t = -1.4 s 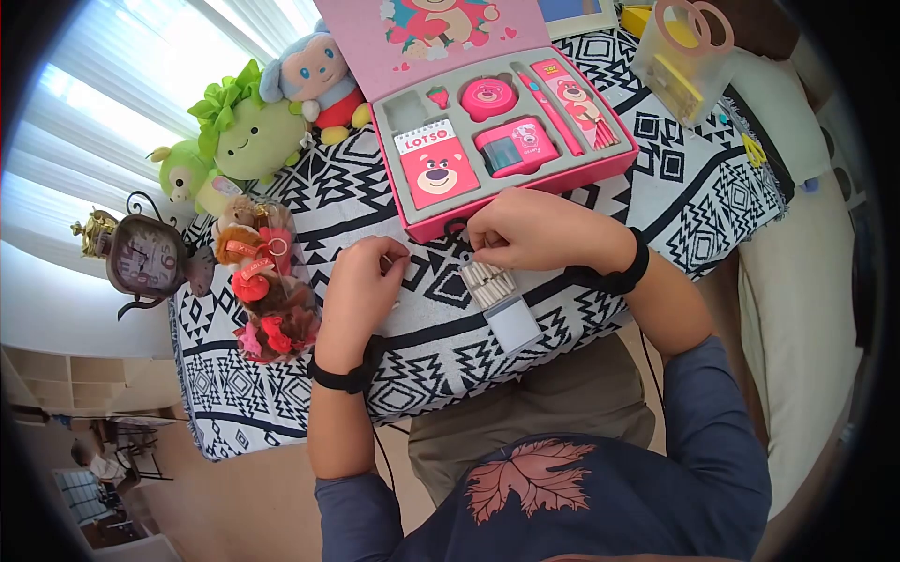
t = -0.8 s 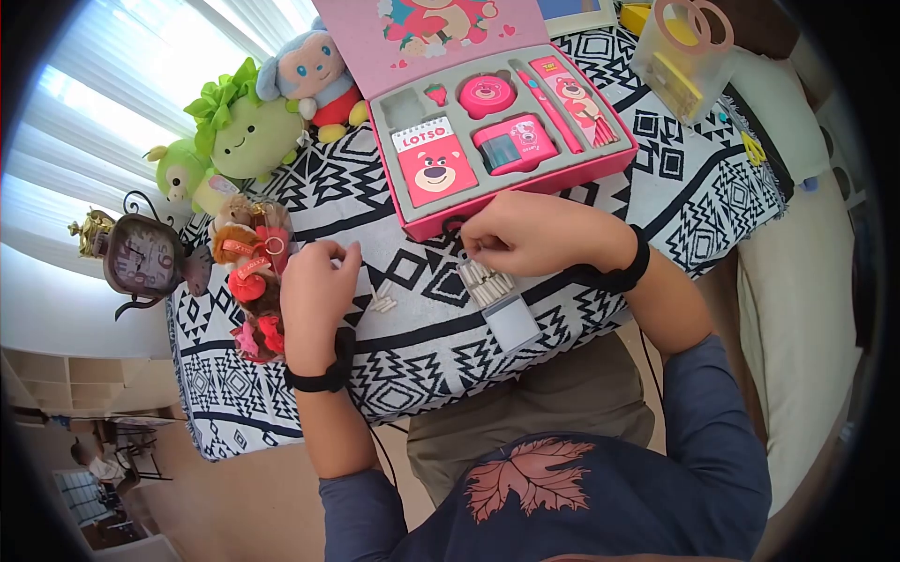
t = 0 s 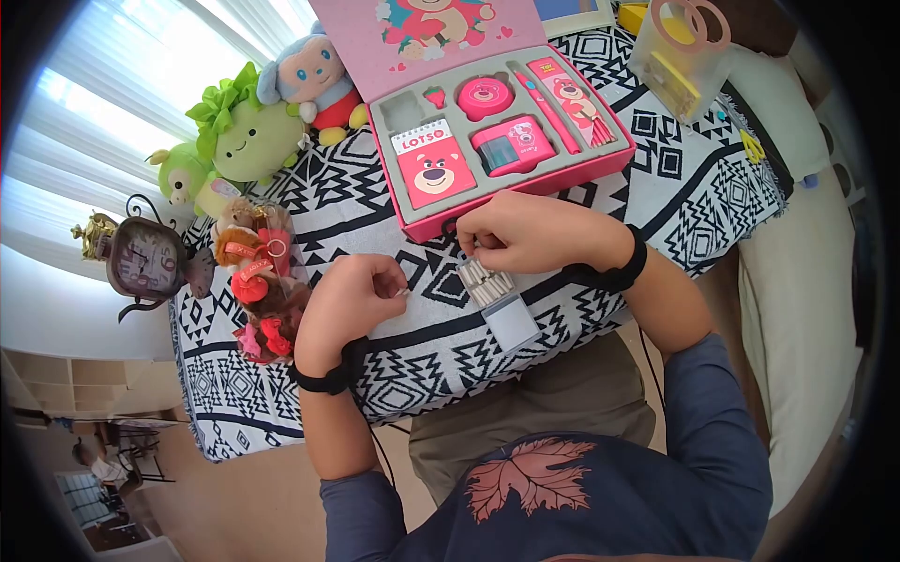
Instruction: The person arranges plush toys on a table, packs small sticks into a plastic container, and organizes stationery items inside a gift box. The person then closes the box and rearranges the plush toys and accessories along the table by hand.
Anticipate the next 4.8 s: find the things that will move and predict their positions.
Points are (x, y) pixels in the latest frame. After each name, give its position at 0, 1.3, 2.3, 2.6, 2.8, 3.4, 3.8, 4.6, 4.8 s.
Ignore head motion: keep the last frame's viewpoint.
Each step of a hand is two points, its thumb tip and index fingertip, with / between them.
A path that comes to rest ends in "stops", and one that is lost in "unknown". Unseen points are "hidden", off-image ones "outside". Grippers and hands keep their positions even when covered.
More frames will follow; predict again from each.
small white eraser sticks: (402, 292) (476, 309) (460, 314) (450, 286) (457, 289) (396, 298) (440, 275) (463, 270) (468, 268)
left hand: (399, 305)/(397, 292) (473, 293)/(469, 288) (457, 326)/(445, 318) (445, 297)/(442, 292) (449, 300)/(442, 291) (398, 313)/(394, 297) (454, 285)/(452, 277) (469, 290)/(468, 254) (466, 283)/(467, 260)
right hand: (490, 256)/(480, 253) (493, 288)/(489, 284) (485, 291)/(471, 285) (467, 294)/(457, 283) (468, 287)/(461, 279) (485, 286)/(474, 283) (470, 281)/(465, 273) (473, 280)/(485, 270) (481, 277)/(488, 267)

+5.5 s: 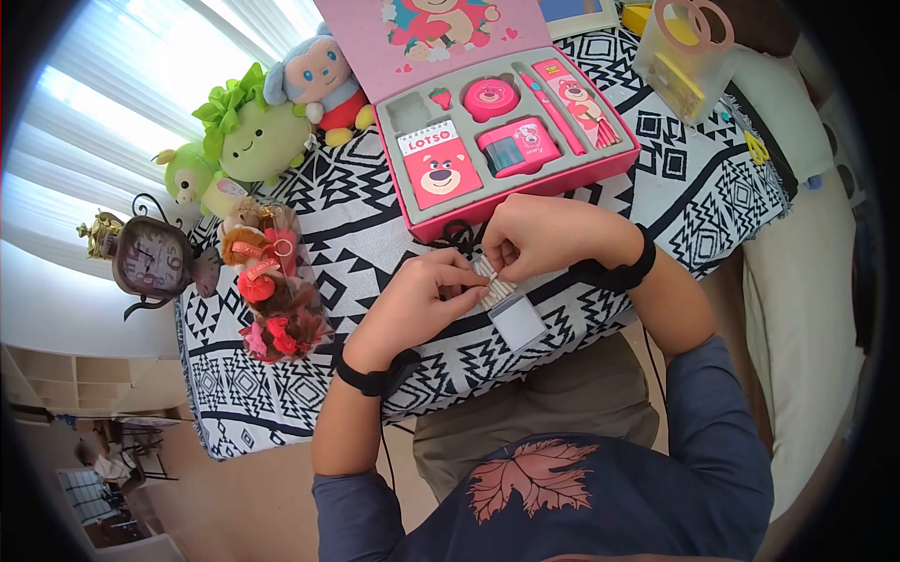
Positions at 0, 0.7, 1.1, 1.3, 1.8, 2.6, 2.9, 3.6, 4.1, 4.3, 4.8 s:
small clear plastic case with pink label: (506, 305) (490, 307) (470, 289) (472, 290) (473, 297) (395, 120) (380, 132) (370, 124) (370, 124) (370, 124) hidden
pink Lotso gift box: (502, 133) (502, 133) (502, 133) (502, 133) (502, 133) (502, 133) (502, 133) (506, 126) (481, 138) (481, 139) (494, 135)
left hand: (476, 297)/(485, 283) (470, 281)/(460, 269) (460, 269)/(448, 282) (463, 290)/(447, 287) (370, 208)/(387, 247) (379, 202)/(381, 240) (384, 201)/(388, 235) (409, 204)/(408, 240) (401, 201)/(395, 189) (402, 199)/(396, 179) (399, 198)/(406, 176)
right hand: (513, 277)/(507, 267) (525, 307)/(516, 281) (488, 287)/(513, 263) (489, 277)/(507, 249) (498, 283)/(493, 264) (421, 93)/(412, 86) (434, 125)/(418, 120) outside outside (477, 142)/(475, 73) (514, 186)/(487, 130)

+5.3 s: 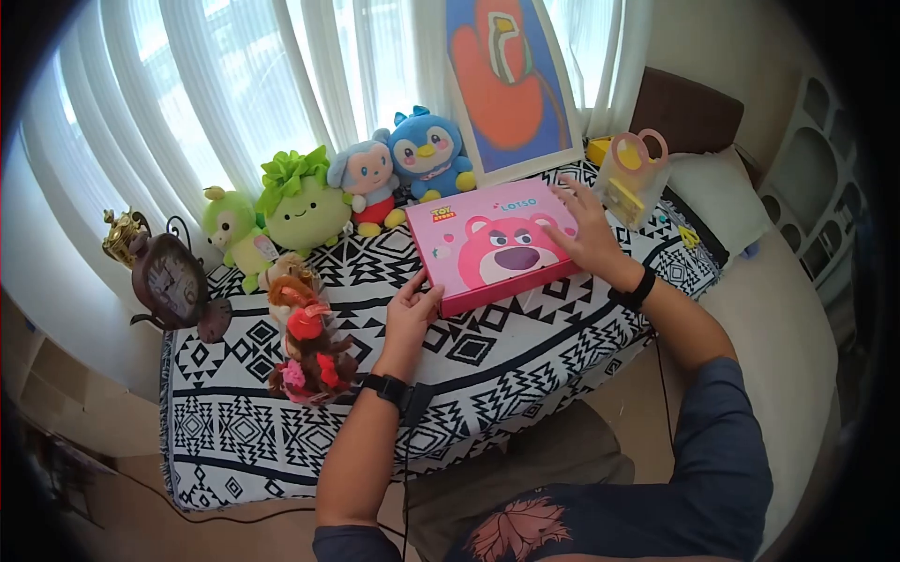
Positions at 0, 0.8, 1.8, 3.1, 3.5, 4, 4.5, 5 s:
translucent gift bag with ring handles: (630, 180) (621, 187) (634, 198) (602, 197) stops
yellow patterned carton: (623, 198) (609, 212) hidden (589, 218) stops
clear plastic tray: (304, 348) (304, 348) (312, 336) (390, 288) stops
tan capybara plush: (290, 271) (290, 271) (303, 265) (380, 213) stops
orange and white horse plush: (291, 296) (291, 296) (306, 288) (384, 235) stops
brown and red horse plush: (308, 333) (308, 333) (317, 323) (403, 271) stops
brown and pink horse plush: (295, 377) (295, 377) hidden (390, 307) stops
left hand: (440, 285)/(429, 269) (436, 285)/(426, 269) (341, 347)/(274, 296) (367, 270)/(367, 256) stops
right hand: (547, 228)/(554, 189) (614, 216)/(629, 197) (599, 245)/(603, 247) (495, 223)/(495, 229) stops

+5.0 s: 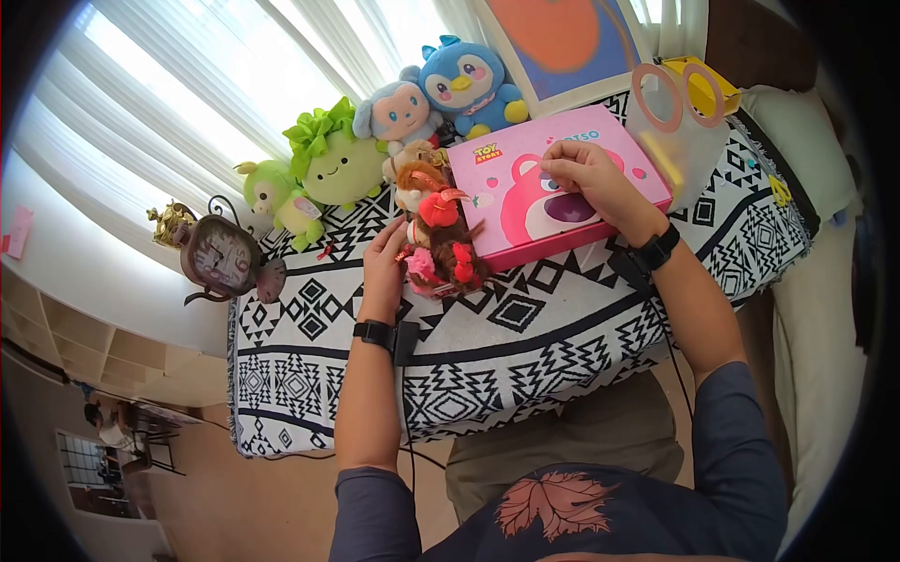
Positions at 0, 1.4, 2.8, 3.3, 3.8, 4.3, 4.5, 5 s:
left hand: (402, 225)/(407, 214) (401, 226)/(407, 214) (401, 227)/(408, 215) (402, 227)/(409, 216) (401, 226)/(408, 216) (401, 226)/(406, 214) (403, 226)/(403, 214) (407, 220)/(417, 244)

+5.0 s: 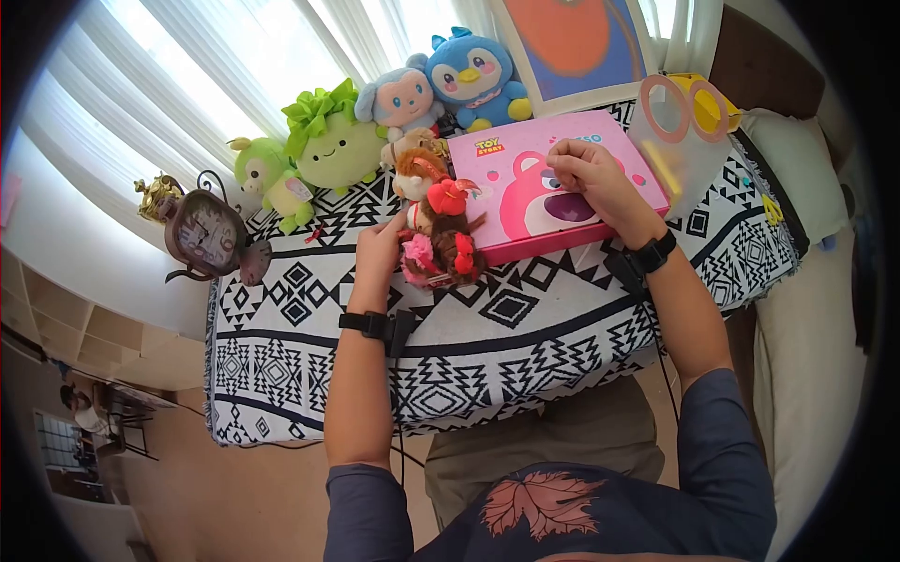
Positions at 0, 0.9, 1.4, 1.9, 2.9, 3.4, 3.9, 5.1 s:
clear plastic tray: (426, 229) (324, 253) (342, 240) (369, 216) (324, 177) (297, 261) (305, 288) (308, 281)
tan capybara plush: (415, 145) (340, 191) (366, 193) (380, 168) (380, 167) (414, 169) stops
orange and white horse plush: (419, 171) (352, 216) (380, 222) (408, 211) (387, 215) stops
brown and red horse plush: (447, 214) (364, 267) (385, 274) (404, 255) (376, 274) stops
brown and pink horse plush: (422, 253) (344, 293) (357, 292) (392, 279) (474, 286) (474, 286) (474, 286) (436, 273)
left hand: (403, 207)/(410, 233) (324, 239)/(313, 246) (341, 247)/(350, 262) (375, 232)/(346, 198) (329, 243)/(305, 183) (269, 263)/(299, 249) (276, 261)/(275, 253) (575, 264)/(581, 288)

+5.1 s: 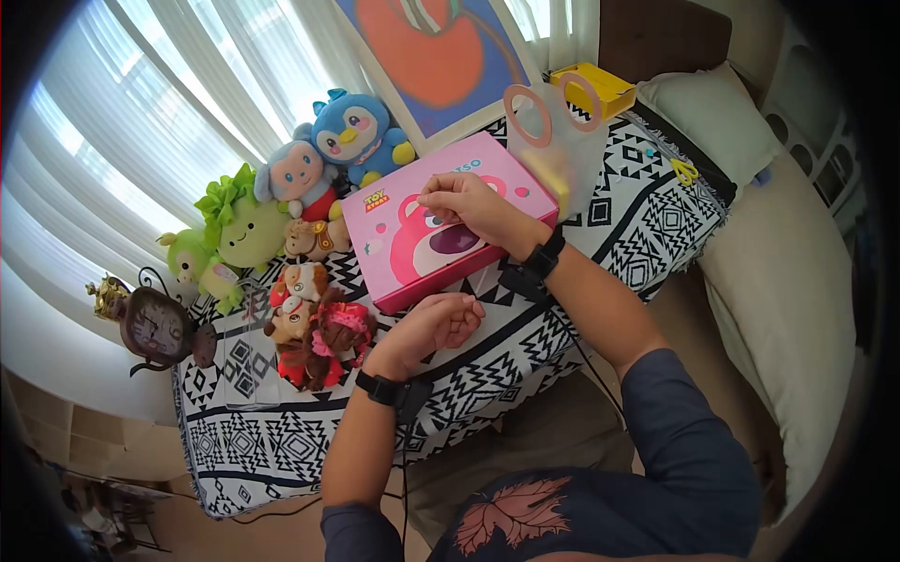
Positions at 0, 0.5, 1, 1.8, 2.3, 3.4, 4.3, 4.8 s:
translucent gift bag with ring handles: (555, 148) (555, 148) (556, 148) (463, 287) (491, 269) (483, 259) (495, 280) (500, 298)
yellow patterned carton: (548, 176) (548, 176) (551, 175) (464, 302) (452, 300) (636, 70) (558, 210) (558, 210)
left hand: (466, 292)/(478, 312) (432, 270)/(470, 285) (439, 272)/(471, 288) (461, 359)/(481, 295) (474, 352)/(486, 295) (463, 344)/(476, 285) (471, 353)/(483, 291) (478, 358)/(493, 314)
right hand: (421, 199)/(425, 205) (441, 219)/(446, 201) (561, 141)/(575, 136) (522, 419)/(502, 386) (493, 352)/(492, 321) (642, 103)/(597, 44) (576, 307)/(547, 282) (521, 337)/(510, 317)

